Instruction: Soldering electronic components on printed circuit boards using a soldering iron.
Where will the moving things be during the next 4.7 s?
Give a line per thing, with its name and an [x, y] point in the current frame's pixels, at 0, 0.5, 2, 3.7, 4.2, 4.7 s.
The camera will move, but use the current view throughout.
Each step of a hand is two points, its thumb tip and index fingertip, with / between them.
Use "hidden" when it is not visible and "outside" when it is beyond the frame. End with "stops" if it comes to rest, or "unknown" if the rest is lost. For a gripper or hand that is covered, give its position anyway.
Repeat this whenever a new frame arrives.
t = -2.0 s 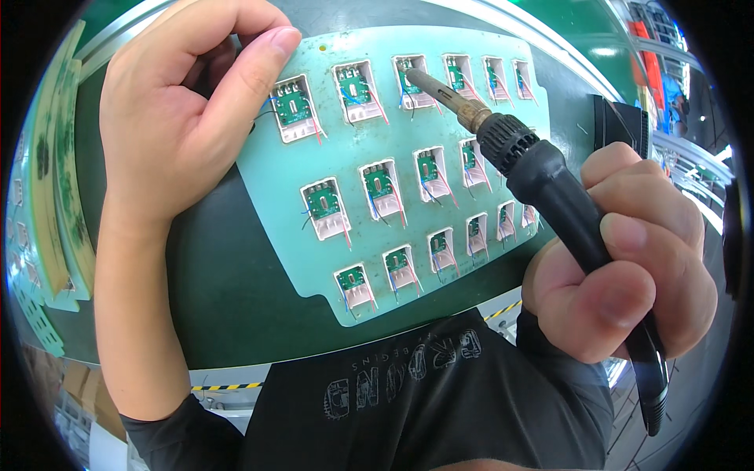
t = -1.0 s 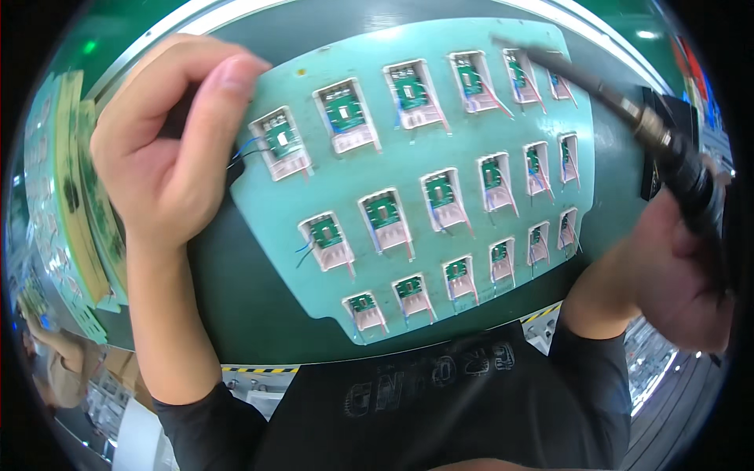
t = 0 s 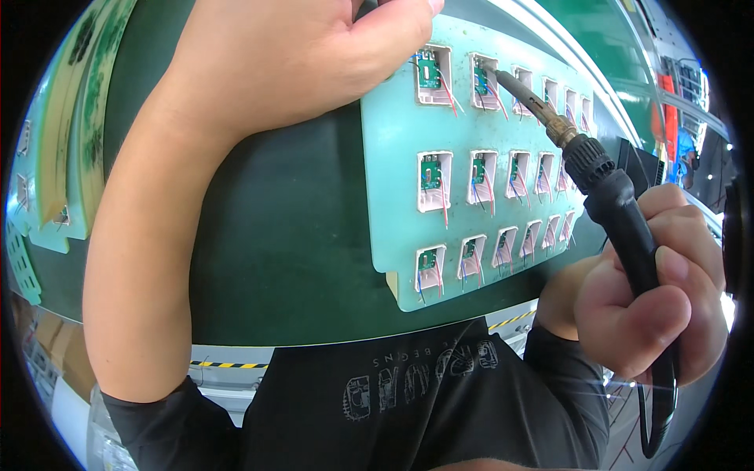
black-handled soldering iron: [609, 198] [607, 195] [614, 189] hidden hidden [675, 215]
left hand: outside/[406, 13] outside/[409, 12] outside/[422, 6] outside outside outside
right hand: [658, 349]/[652, 308] [661, 344]/[654, 304] [674, 333]/[660, 295] unknown

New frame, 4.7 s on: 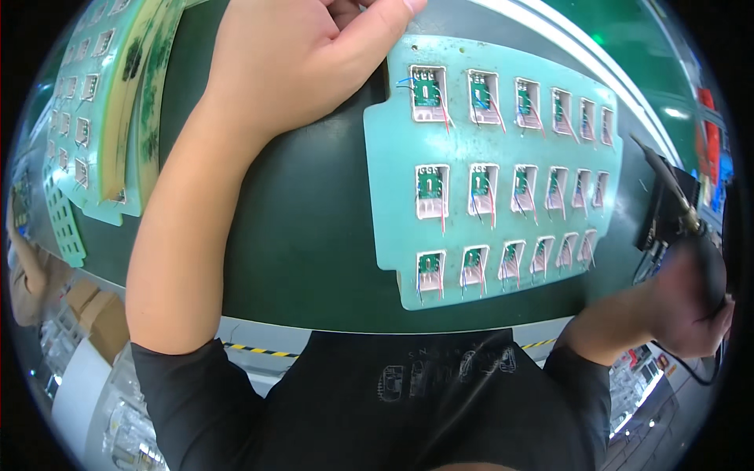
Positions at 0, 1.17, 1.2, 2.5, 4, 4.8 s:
black-handled soldering iron: [697, 241] hidden hidden hidden hidden [610, 164]
left hand: outside/[401, 6] [411, 7]/[406, 15] [411, 7]/[407, 15] outside/[418, 5] outside/[413, 1] outside

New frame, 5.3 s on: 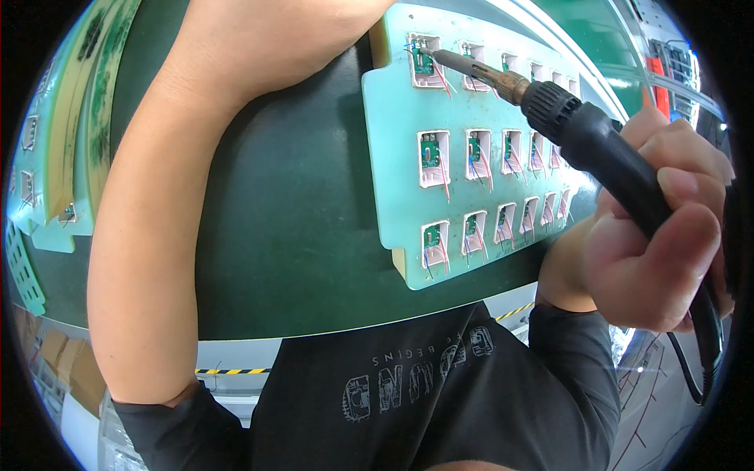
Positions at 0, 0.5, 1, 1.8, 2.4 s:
black-handled soldering iron: [589, 137] [588, 127] [598, 135] [590, 114] [608, 107]
right hand: [705, 236]/[681, 182] [705, 232]/[681, 174] [710, 232]/[686, 174] [714, 226]/[690, 163] unknown

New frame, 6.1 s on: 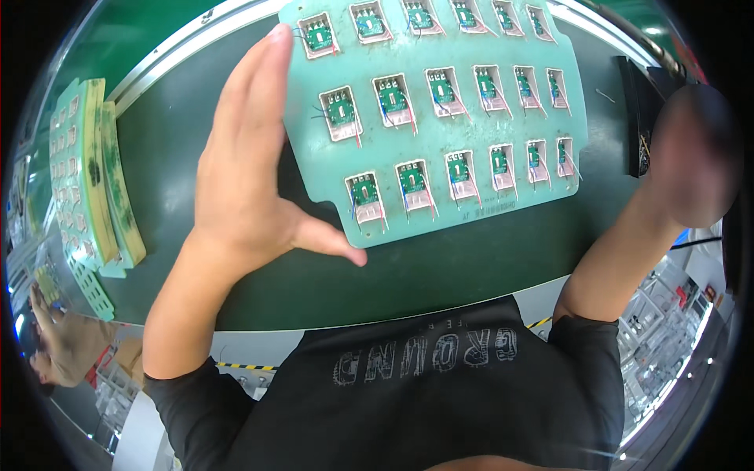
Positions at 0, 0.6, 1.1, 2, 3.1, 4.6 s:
black-handled soldering iron: [689, 85] [547, 202] [475, 198] [511, 200] [503, 200] [630, 219]
mint-green fixture tray of small circuit boards: [448, 104] [369, 104] [367, 96] [379, 89] [379, 92] [382, 96]
left hand: [362, 261]/[275, 23] [360, 241]/[319, 41] [362, 242]/[315, 34] [355, 243]/[304, 31] [359, 246]/[316, 31] [356, 241]/[316, 37]

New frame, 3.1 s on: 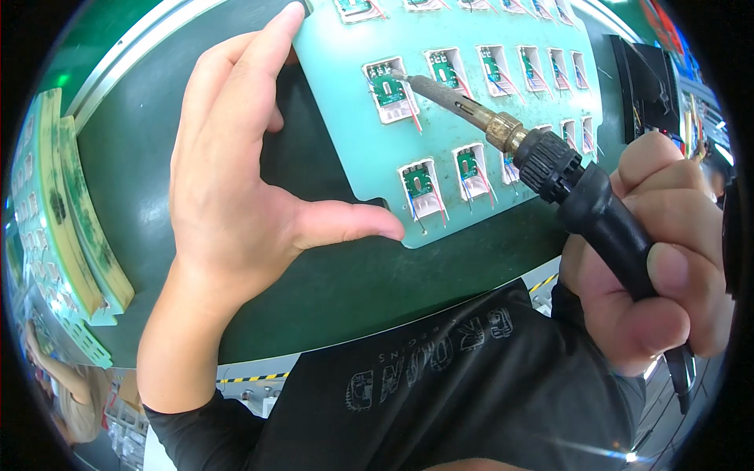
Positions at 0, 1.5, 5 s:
black-handled soldering iron: [586, 200] [650, 199] hidden
left hand: [394, 249]/[342, 3] [387, 245]/[343, 10] [382, 251]/[299, 6]
right hand: [652, 399]/[681, 278] [711, 334]/[703, 318] unknown

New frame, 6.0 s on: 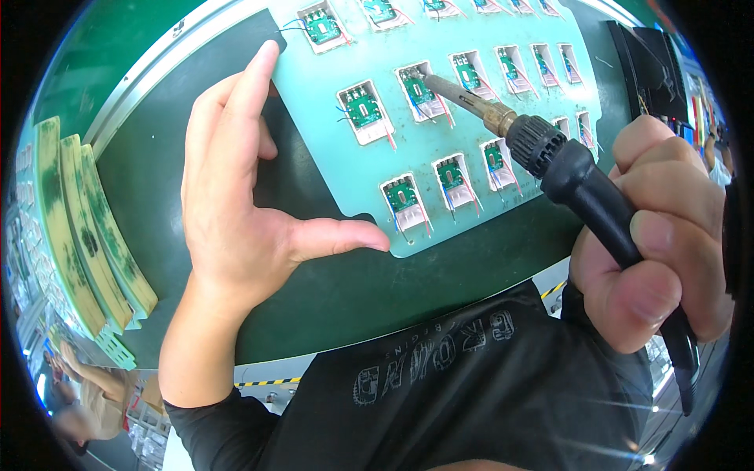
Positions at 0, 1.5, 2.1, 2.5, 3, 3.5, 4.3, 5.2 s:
black-handled soldering iron: [568, 173] hidden [670, 102] [616, 225] [584, 206] [576, 199] hidden hidden
mint-green fixture tray of small circuit boards: [445, 89] [462, 79] [460, 89] [453, 92] [449, 94] [447, 95] [463, 82] [463, 82]
left hand: [380, 255]/[277, 39] [365, 241]/[266, 41] [376, 230]/[269, 42] [397, 246]/[298, 30] [388, 250]/[289, 37] [386, 249]/[290, 33] [342, 210]/[198, 43] unknown

